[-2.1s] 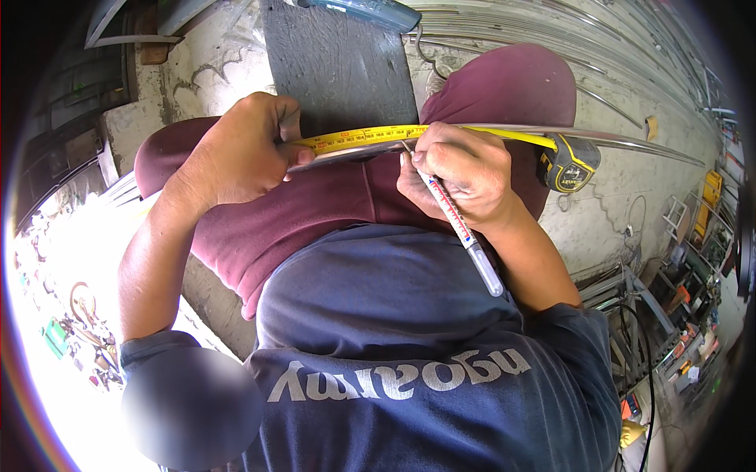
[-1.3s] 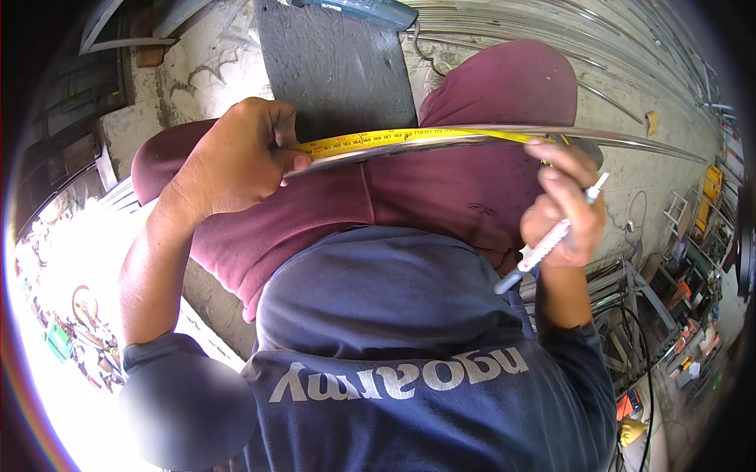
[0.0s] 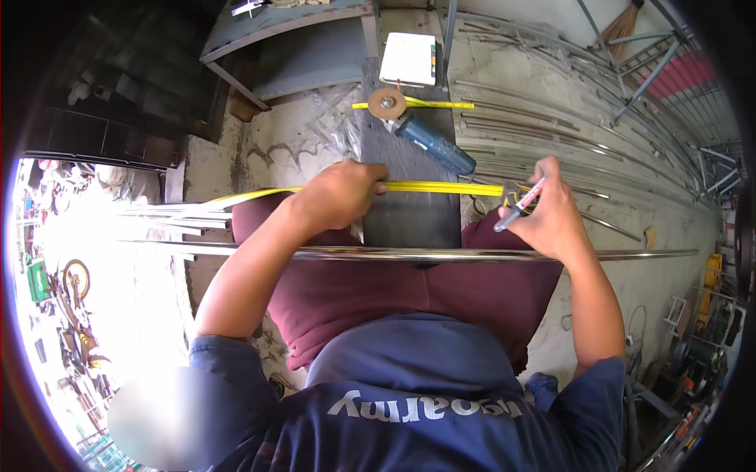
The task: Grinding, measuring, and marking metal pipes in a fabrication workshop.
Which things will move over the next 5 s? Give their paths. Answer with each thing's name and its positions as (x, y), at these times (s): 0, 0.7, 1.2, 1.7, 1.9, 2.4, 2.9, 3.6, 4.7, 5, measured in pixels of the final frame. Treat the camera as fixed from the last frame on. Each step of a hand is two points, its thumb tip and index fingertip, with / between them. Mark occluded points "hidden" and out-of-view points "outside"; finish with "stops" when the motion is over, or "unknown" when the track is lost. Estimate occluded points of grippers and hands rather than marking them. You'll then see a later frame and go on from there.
yellow and black tape measure: (517, 196) (504, 192) (484, 104) (441, 91) (437, 77) (416, 61) (419, 70) stops
white marker pen: (521, 204) (508, 196) (471, 114) (426, 103) (429, 74) (409, 69) (432, 79) (553, 148) (447, 213) (439, 249)
flexible yellow strip: (416, 103) (416, 103) (416, 103) (416, 103) (416, 103) (416, 103) (416, 103) (498, 104) (375, 225) (368, 213)
left hand: (382, 190)/(375, 188) (382, 171)/(380, 165) (407, 89)/(407, 88) (400, 91)/(403, 88) (398, 90)/(396, 84) (390, 83)/(375, 71) (389, 88)/(368, 74) (338, 213)/(337, 177) (332, 261)/(351, 262) (354, 260)/(370, 263)
right hand: (500, 213)/(537, 177) (493, 207)/(526, 172) (462, 125)/(492, 98) (418, 108)/(447, 91) (422, 81)/(452, 66) (406, 74)/(429, 54) (439, 86)/(455, 71) (556, 134)/(555, 110) (420, 181)/(438, 204) (417, 228)/(441, 216)

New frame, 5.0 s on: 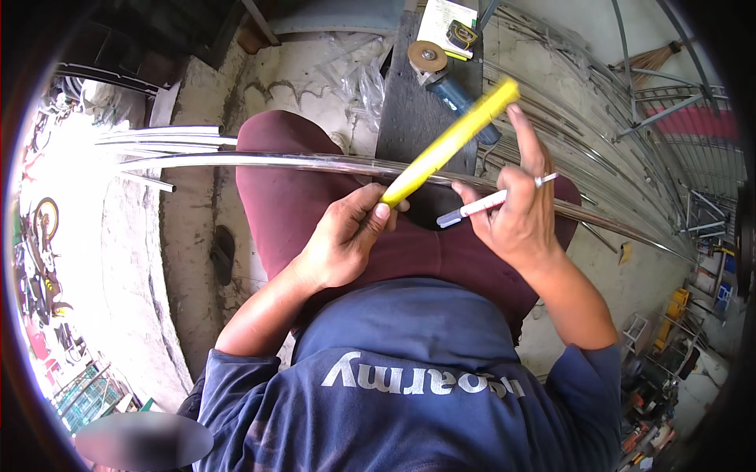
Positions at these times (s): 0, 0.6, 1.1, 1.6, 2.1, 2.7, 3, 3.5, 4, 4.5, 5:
white marker pen: (490, 202) (431, 203) (428, 185) (421, 194) (474, 187) (449, 154) (449, 151) (446, 152) (449, 151) (442, 153) (474, 146)
long shiny steel pipe: (396, 169) (396, 169) (396, 169) (370, 166) (336, 154) (319, 120) (323, 114) (319, 115) (317, 115) (319, 114) (328, 104)
flexible yellow strip: (449, 143) (387, 167) (389, 158) (394, 170) (370, 143) (359, 116) (360, 112) (357, 115) (354, 115) (352, 115) (359, 105)
left hand: (387, 199)/(398, 207) (389, 179)/(403, 200) (386, 165)/(400, 181) (396, 166)/(379, 137) (368, 135)/(403, 148) (371, 118)/(395, 132) (372, 111)/(397, 134) (368, 120)/(394, 135) (371, 121)/(400, 143) (371, 123)/(394, 151) (382, 117)/(414, 138)
right hand: (464, 177)/(506, 168) (423, 183)/(420, 171) (424, 168)/(402, 137) (418, 173)/(416, 145) (442, 168)/(477, 132) (417, 134)/(436, 106) (416, 132)/(437, 104) (416, 134)/(432, 106) (417, 133)/(437, 106) (420, 124)/(438, 104) (430, 116)/(455, 99)

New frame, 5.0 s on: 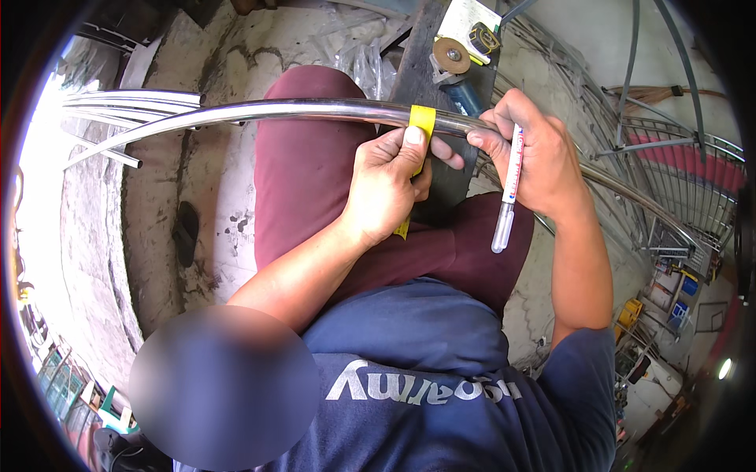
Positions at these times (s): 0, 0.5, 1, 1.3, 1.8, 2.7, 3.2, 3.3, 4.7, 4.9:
white marker pen: (512, 181) (509, 183) (502, 186) (499, 186) (493, 185) (492, 185) (485, 173) (486, 171) (521, 199) (517, 203)
left hand: (416, 124)/(444, 152) (418, 123)/(436, 159) (423, 129)/(436, 167) (423, 131)/(435, 169) stops
right hand: (470, 136)/(503, 126) (468, 139)/(502, 131) (467, 146)/(500, 141) (466, 141)/(494, 136) (460, 148)/(479, 129) (459, 145)/(487, 134) (461, 142)/(492, 129) (464, 139)/(493, 127) (458, 185)/(470, 154) (455, 186)/(473, 161)

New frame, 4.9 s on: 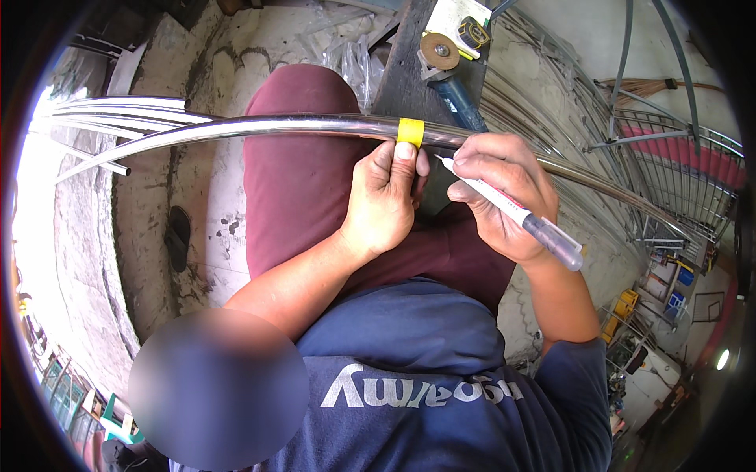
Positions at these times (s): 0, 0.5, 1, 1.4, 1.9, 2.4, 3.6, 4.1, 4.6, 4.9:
white marker pen: (508, 205) (475, 220) (472, 219) (475, 218) (491, 202) (503, 188) (497, 56) (438, 82) (428, 97) (421, 96)
right hand: (443, 188)/(461, 163) (429, 202)/(450, 176) (430, 204)/(445, 175) (430, 199)/(446, 172) (431, 178)/(455, 156) (443, 168)/(469, 145) (462, 64)/(471, 63) (420, 96)/(427, 107) (410, 104)/(418, 118) (406, 100)/(414, 112)

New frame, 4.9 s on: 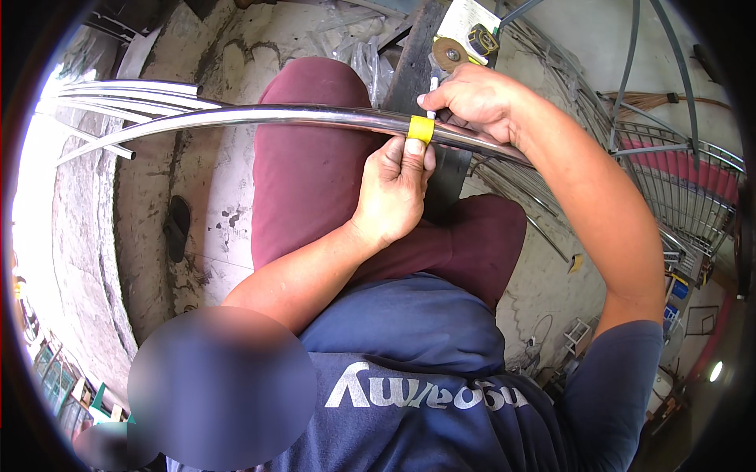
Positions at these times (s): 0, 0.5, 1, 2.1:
white marker pen: (432, 97) (439, 78) (451, 57) (483, 46)
right hand: (418, 100)/(425, 112) (422, 85)/(427, 98) (434, 67)/(439, 70) (459, 44)/(464, 53)

